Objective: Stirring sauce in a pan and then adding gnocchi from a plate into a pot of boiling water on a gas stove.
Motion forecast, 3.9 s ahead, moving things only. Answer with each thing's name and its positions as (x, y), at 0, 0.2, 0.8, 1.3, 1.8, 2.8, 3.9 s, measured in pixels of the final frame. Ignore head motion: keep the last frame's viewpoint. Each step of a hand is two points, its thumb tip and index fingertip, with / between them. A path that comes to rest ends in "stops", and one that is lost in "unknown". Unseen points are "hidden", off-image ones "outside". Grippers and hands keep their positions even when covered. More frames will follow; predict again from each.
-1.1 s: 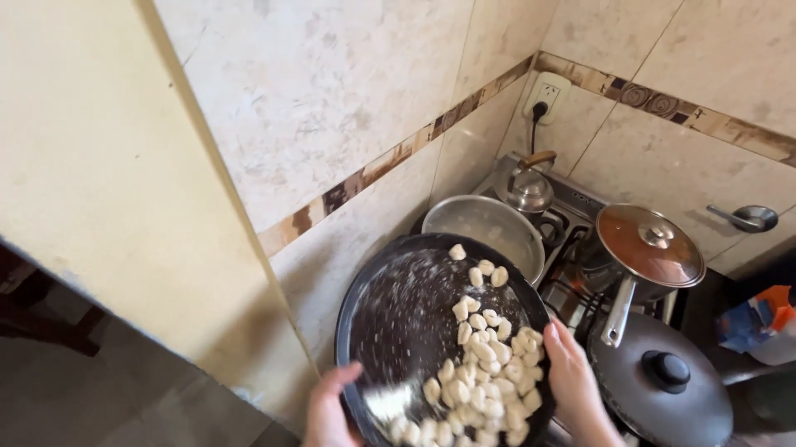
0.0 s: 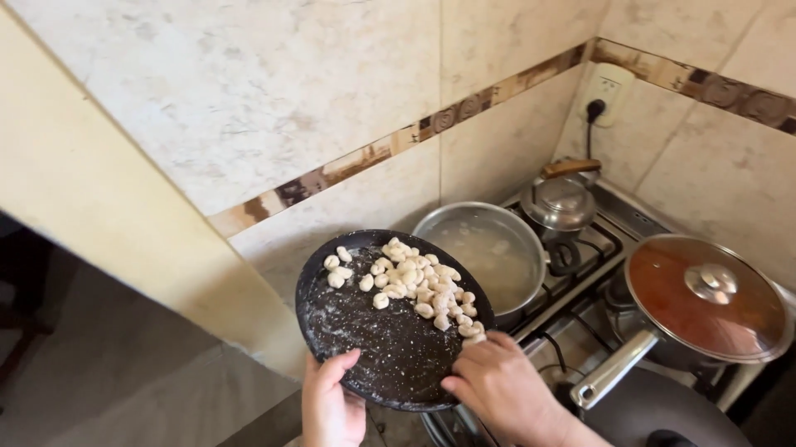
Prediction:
round black tray: (393, 319) (392, 309) (418, 295) (419, 301) (413, 310) (429, 315) (437, 322)
pile of gnocchi: (420, 283) (412, 275) (416, 261) (433, 270) (429, 270) (435, 263) (426, 252)
left hand: (353, 351)/(336, 324) (361, 335)/(339, 308) (389, 297)/(365, 285) (389, 305)/(366, 291) (390, 313)/(365, 295) (399, 314)/(374, 295) (400, 315)/(377, 300)
right hand: (438, 380)/(460, 383) (461, 340)/(470, 336) (457, 304)/(433, 285) (481, 277)/(463, 260) (463, 314)/(463, 327) (428, 282)/(435, 262) (413, 259)/(419, 249)

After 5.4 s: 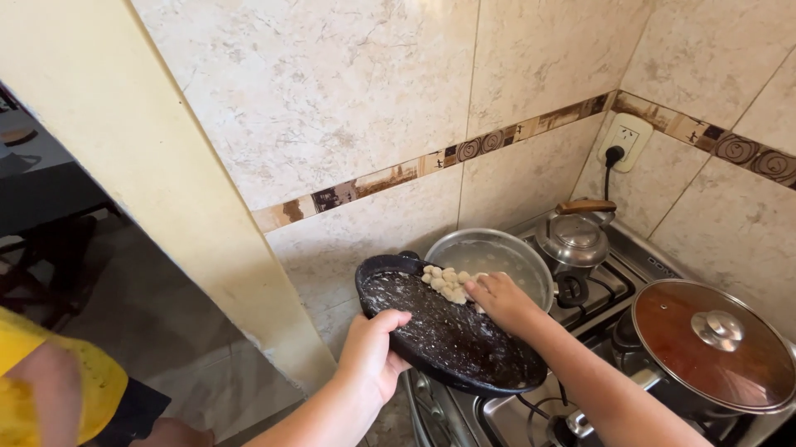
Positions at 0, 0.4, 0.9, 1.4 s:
pile of gnocchi: (451, 283) (466, 290) (461, 279) hidden
right hand: (464, 284)/(474, 281) (428, 292)/(429, 297) (425, 281)/(424, 282) (439, 261)/(443, 266)

